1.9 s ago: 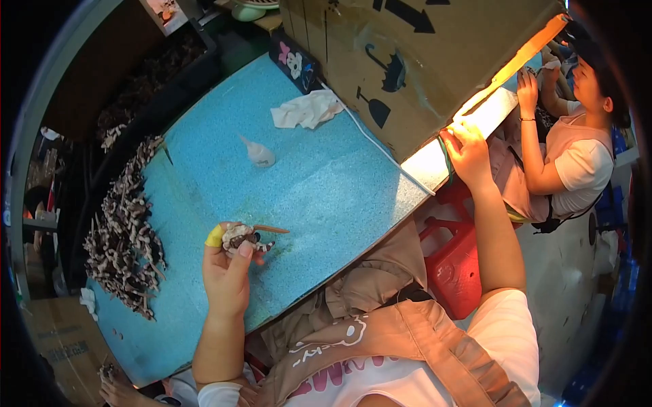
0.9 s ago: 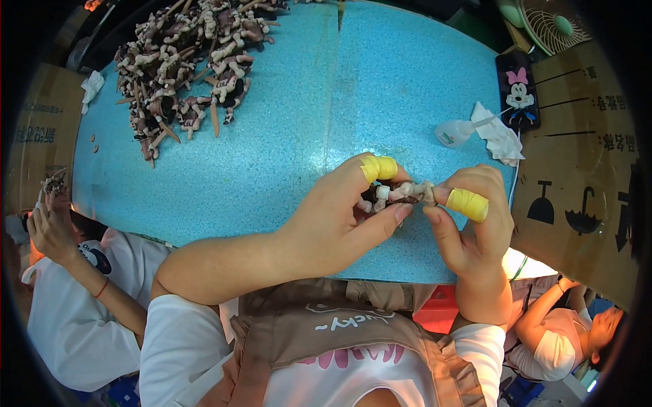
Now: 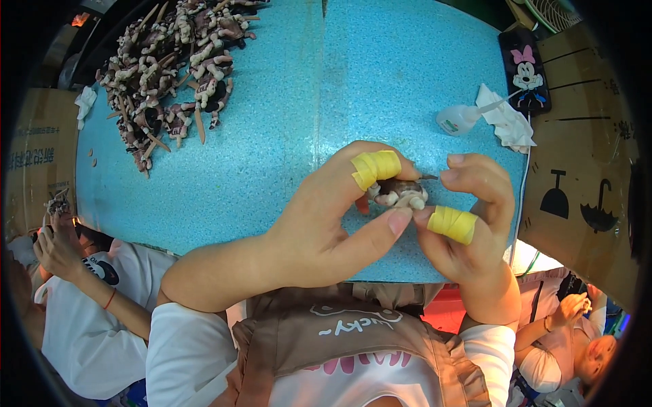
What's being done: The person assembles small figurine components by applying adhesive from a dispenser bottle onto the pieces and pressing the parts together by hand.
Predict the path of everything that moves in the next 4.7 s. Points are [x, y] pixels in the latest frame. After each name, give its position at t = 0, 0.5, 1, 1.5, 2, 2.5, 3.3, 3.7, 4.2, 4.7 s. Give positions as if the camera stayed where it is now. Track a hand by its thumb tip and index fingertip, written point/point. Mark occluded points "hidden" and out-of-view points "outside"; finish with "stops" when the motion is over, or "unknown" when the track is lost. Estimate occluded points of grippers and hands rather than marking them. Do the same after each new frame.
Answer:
brown and beige warrior figurine: [399, 192] [400, 197] [399, 202] [397, 205] [403, 190] [403, 190] [405, 189] [406, 202] [404, 212] [413, 191]
small beige collar piece: [413, 201] [404, 207] [402, 210] [398, 212] [410, 197] [405, 162] [407, 161] [409, 178] [406, 185] [417, 168]
left hand: [393, 227]/[407, 179] [392, 214]/[413, 180] [381, 213]/[406, 179] [377, 215]/[406, 182] [389, 217]/[410, 177] [399, 228]/[400, 147] [400, 231]/[388, 147] [407, 238]/[396, 158] [403, 259]/[392, 164] [400, 246]/[402, 143]
right hand: [418, 212]/[425, 210] [417, 212]/[423, 191] [415, 214]/[421, 194] [413, 210]/[421, 193] [415, 205]/[429, 179] [400, 234]/[418, 156] [405, 236]/[447, 126] [405, 253]/[444, 173] [398, 269]/[453, 165] [419, 257]/[469, 139]

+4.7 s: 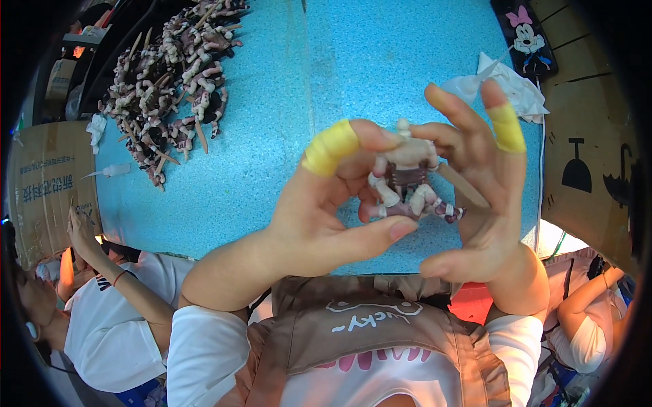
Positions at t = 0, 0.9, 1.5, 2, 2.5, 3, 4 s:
brown and beige warrior figurine: [406, 178] [382, 182] [380, 185] [370, 183] [369, 182] [370, 190] [380, 169]
small beige collar piece: [407, 152] [386, 199] [383, 200] [382, 197] [386, 199] [392, 204] [359, 185]
left hand: [401, 237]/[388, 127] [390, 217]/[389, 122] [388, 216]/[387, 130] [395, 212]/[385, 130] [392, 225]/[384, 131] [393, 236]/[386, 126] [369, 201]/[357, 118]
right hand: [421, 249]/[463, 112] [417, 205]/[413, 159] [405, 203]/[409, 162] [403, 203]/[406, 161] [407, 201]/[408, 156] [410, 204]/[410, 157] [390, 200]/[396, 144]

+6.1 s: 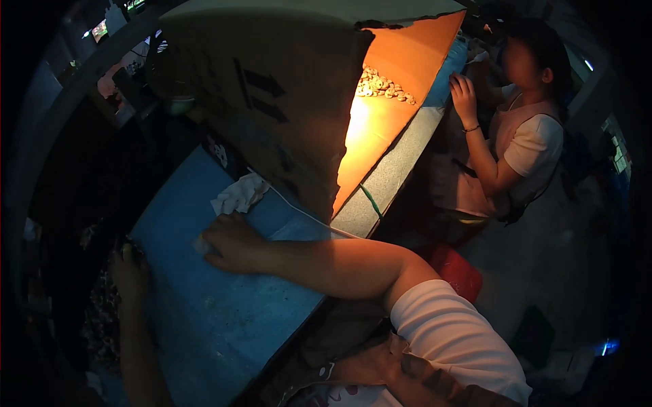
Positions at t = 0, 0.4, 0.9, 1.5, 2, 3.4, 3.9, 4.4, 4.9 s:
brown and beige warrior figurine: hidden [156, 283] [191, 301] [200, 307] [191, 313] [189, 313] [186, 314] [184, 315] [181, 318]
translucent glue bottle with long nozzle: [203, 244] [206, 229] [215, 284] [207, 278] [236, 323] [223, 320] [225, 316] [221, 320] [217, 260]
left hand: [133, 256]/[119, 244] [172, 297]/[153, 283] [195, 318]/[180, 296] [214, 324]/[207, 300] [204, 320]/[184, 306] [202, 318]/[180, 306] [199, 320]/[176, 304] [196, 318]/[175, 301] [191, 321]/[175, 306]
right hand: [210, 260]/[206, 244] [203, 249]/[201, 236] [216, 302]/[204, 286] [217, 293]/[199, 251] [256, 338]/[242, 322] [238, 339]/[230, 317] [239, 334]/[231, 314] [232, 338]/[227, 321] [217, 270]/[206, 242]

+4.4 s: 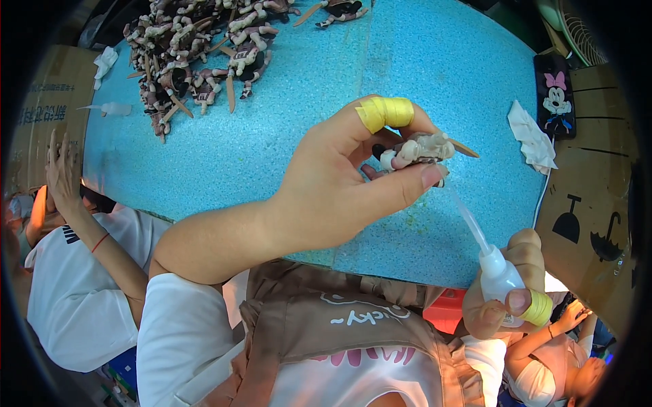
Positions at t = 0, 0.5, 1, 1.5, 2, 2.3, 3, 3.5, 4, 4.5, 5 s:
brown and beige warrior figurine: [416, 154] [395, 143] [380, 143] [379, 140] [379, 142] [381, 144] [435, 185] [423, 193] [430, 195] [434, 211] [429, 208]
small beige collar piece: hidden hidden hidden hidden hidden hidden [544, 315] [463, 197] [468, 201] [462, 230] [460, 223]
translucent glue bottle with long nozzle: [501, 286] [534, 206] [489, 132] [486, 138] stops
left hand: [427, 184]/[433, 128] [406, 168]/[409, 122] [385, 142]/[385, 115] [385, 142]/[385, 115] [382, 148]/[382, 119] [383, 150]/[386, 122] [433, 205]/[446, 163] [421, 217]/[432, 177] [425, 215]/[433, 180] [414, 230]/[436, 194] [408, 225]/[435, 189]
right hand: [482, 313]/[500, 291] [532, 219]/[548, 181] [477, 159]/[507, 141] [537, 191]/[544, 178] [566, 163]/[568, 150] [577, 162]/[579, 157] [541, 314]/[554, 310] [451, 212]/[480, 199] [455, 217]/[482, 204] [442, 237]/[476, 236] [446, 241]/[470, 226]

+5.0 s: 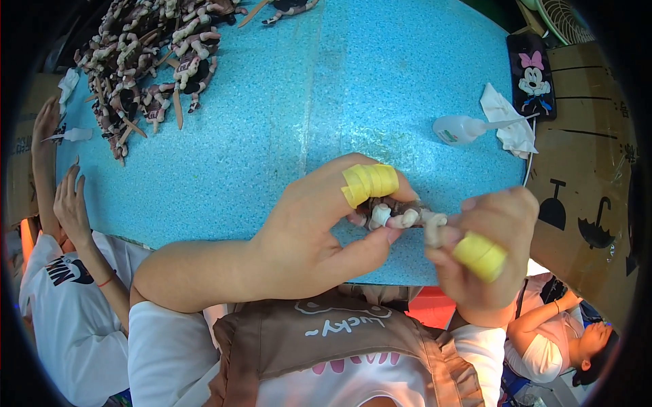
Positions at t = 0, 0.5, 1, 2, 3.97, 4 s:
brown and beige warrior figurine: [397, 215] [392, 208] [402, 217] [400, 232] [386, 201] [387, 200]
small beige collar piece: [433, 230] [411, 222] [410, 234] [402, 240] [405, 209] [405, 209]
left hand: [376, 234]/[403, 194] [388, 249]/[407, 193] [391, 249]/[415, 195] [386, 247]/[408, 211] [382, 225]/[405, 179] [383, 228]/[406, 182]
right hand: [420, 249]/[444, 235] [413, 241]/[427, 232] [423, 234]/[437, 219] [418, 239]/[445, 200] [432, 259]/[457, 184] [442, 252]/[465, 181]

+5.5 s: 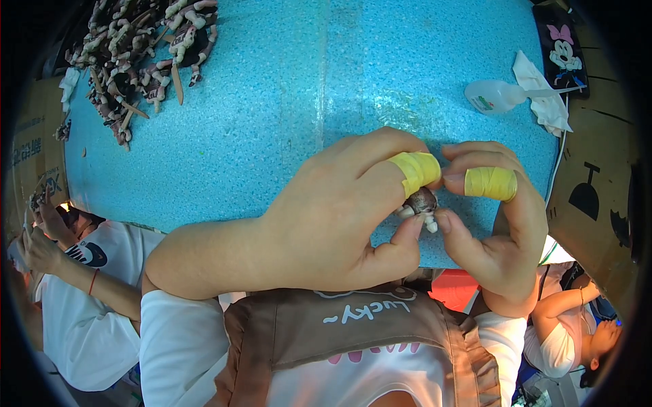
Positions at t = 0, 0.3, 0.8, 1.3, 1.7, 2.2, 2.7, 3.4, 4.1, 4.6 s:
brown and beige warrior figurine: [420, 202] [410, 198] [412, 208] [417, 220] [413, 227] [424, 195] [436, 199] [435, 193] [430, 196] [432, 187]
small beige collar piece: [426, 216] [412, 208] [418, 220] [424, 232] [416, 240] [451, 184] [454, 169] [451, 163] [445, 164] [444, 156]
left hand: [404, 215]/[431, 172] [389, 208]/[425, 168] [396, 217]/[428, 175] [399, 242]/[431, 186] [405, 248]/[424, 195] [418, 245]/[425, 158] [430, 256]/[426, 115] [434, 249]/[420, 101] [447, 252]/[417, 101] [468, 240]/[418, 106]
right hand: [446, 211]/[456, 183] [435, 209]/[446, 176] [434, 215]/[447, 181] [441, 233]/[452, 191] [431, 233]/[449, 197] [448, 267]/[473, 181] [425, 291]/[439, 146] [445, 337]/[441, 132] [428, 290]/[426, 134] [430, 274]/[425, 135]

